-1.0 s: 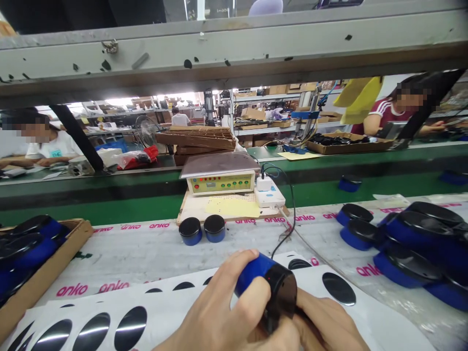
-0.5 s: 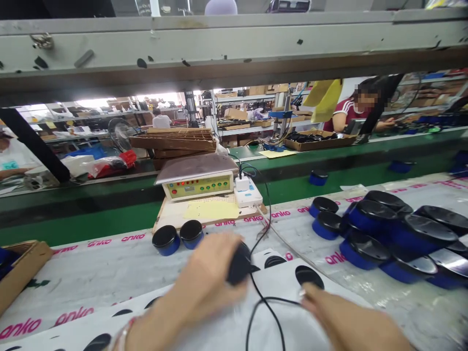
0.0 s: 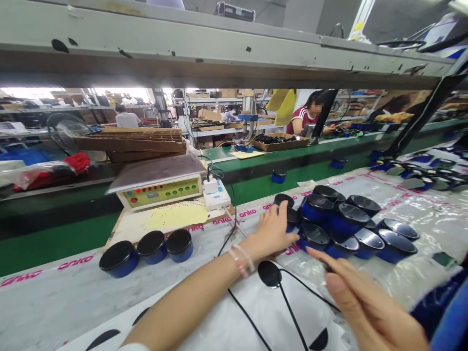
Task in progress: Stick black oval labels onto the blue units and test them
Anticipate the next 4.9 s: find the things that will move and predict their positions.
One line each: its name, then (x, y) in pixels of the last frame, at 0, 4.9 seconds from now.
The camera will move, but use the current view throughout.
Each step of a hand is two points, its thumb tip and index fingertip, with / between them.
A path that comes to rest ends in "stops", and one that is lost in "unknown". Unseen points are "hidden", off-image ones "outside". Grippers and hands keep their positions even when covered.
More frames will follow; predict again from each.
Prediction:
blue unit with black top: (290, 218) (201, 234)
left hand: (298, 237)/(288, 204) outside

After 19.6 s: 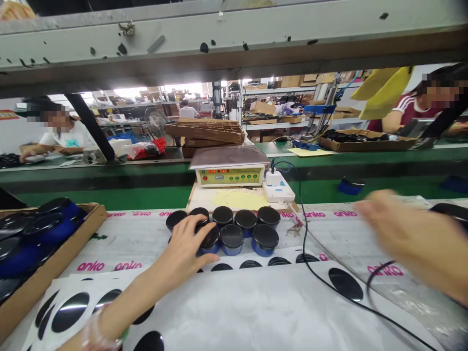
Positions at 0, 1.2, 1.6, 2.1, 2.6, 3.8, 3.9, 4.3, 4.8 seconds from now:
black test cable: (344, 296) (300, 284) (286, 284) (248, 307) (255, 301) (239, 305) (238, 308) (239, 308) (255, 294)
blue unit with black top: (245, 222) (248, 207) (238, 221) (233, 230) (234, 224) (229, 234) (229, 234) (229, 234) (244, 221)
blue unit with black top: (222, 217) (224, 219) (213, 197) (216, 216) (113, 233) (107, 243) stops
blue unit with black top: (199, 215) (199, 215) (199, 215) (199, 215) (199, 215) (211, 212) (211, 214) (160, 212) (139, 232)
blue unit with black top: (208, 239) (178, 251) stops
left hand: (212, 251)/(214, 226) (231, 220)/(226, 211) (221, 204)/(212, 178) (222, 225)/(223, 191) (123, 229)/(113, 219) (216, 224)/(219, 191) (216, 224)/(220, 191) (168, 220)/(160, 198) (189, 214)/(182, 207)
right hand: (332, 214)/(338, 226) (251, 215)/(247, 203) (242, 228)/(244, 220) (212, 203)/(233, 205) (239, 215)/(242, 208) (209, 201)/(227, 202) (210, 203)/(231, 204) (222, 199)/(235, 198) (242, 225)/(251, 218)

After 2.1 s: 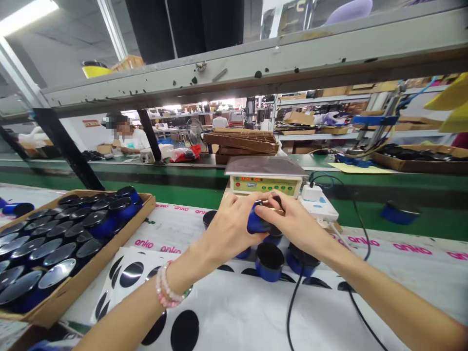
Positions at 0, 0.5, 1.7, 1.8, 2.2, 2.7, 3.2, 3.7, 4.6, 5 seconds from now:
black test cable: (291, 307) (291, 312) (281, 303) (280, 305) (279, 308) (288, 307) (286, 302) (291, 303) (404, 263) (406, 294)
blue unit with black top: (210, 218) (210, 218) (210, 218) (210, 218) (210, 218) (217, 217) (257, 224) (261, 221) stops
blue unit with black top: (260, 217) (164, 219) (158, 227) stops
blue unit with black top: (231, 218) (231, 218) (254, 214) (254, 215) (204, 208) (182, 223) stops
blue unit with black top: (218, 244) (218, 244) (218, 244) (218, 244) (218, 244) (218, 244) (218, 244) (240, 260) (243, 231) (243, 231)
blue unit with black top: (243, 252) (243, 252) (243, 252) (243, 252) (243, 252) (243, 252) (243, 252) (250, 235) (263, 255) (267, 247)
blue unit with black top: (302, 259) (302, 259) (302, 259) (302, 259) (302, 259) (302, 259) (302, 259) (301, 254) (311, 248) (311, 248)
blue unit with black top: (400, 213) (400, 213) (400, 213) (400, 213) (400, 213) (400, 213) (400, 213) (400, 213) (400, 213) (424, 163)
left hand: (261, 228)/(267, 196) (171, 217)/(164, 208) (255, 226)/(261, 196) (255, 226)/(263, 196) (209, 216)/(204, 196) (224, 214)/(217, 207) (258, 223)/(250, 211) (237, 275)/(245, 249) (278, 266)/(279, 234) (274, 215)/(281, 210)
right hand: (256, 206)/(275, 210) (276, 222)/(278, 216) (254, 203)/(269, 207) (254, 205)/(274, 209) (265, 203)/(275, 204) (276, 234)/(287, 229) (298, 234)/(308, 231) (304, 263)/(323, 260) (383, 201)/(388, 204) (379, 180)/(406, 182)

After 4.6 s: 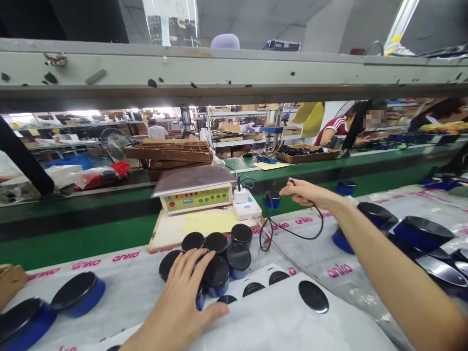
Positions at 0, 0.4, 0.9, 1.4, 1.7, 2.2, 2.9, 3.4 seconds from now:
black test cable: (300, 236) (304, 263) outside outside outside (271, 249) (270, 248) hidden
blue unit with black top: (196, 291) (179, 300) (179, 300) (179, 300) (179, 300) (179, 300) (179, 300) hidden
blue unit with black top: (273, 199) (286, 171) (214, 294) (212, 306) (215, 309) (237, 302) (244, 303) (225, 262)
left hand: (215, 292)/(213, 253) (186, 249)/(197, 237) (202, 252)/(229, 249) (197, 269)/(221, 247) (230, 301)/(221, 247) (239, 326)/(268, 326) (229, 335)/(264, 324) (226, 268)/(224, 229)
right hand: (281, 193)/(285, 194) (275, 178)/(289, 177) (267, 281)/(261, 300) (262, 297)/(257, 302) (271, 297)/(258, 306) (272, 309)/(256, 321) (272, 321)/(264, 337) unknown

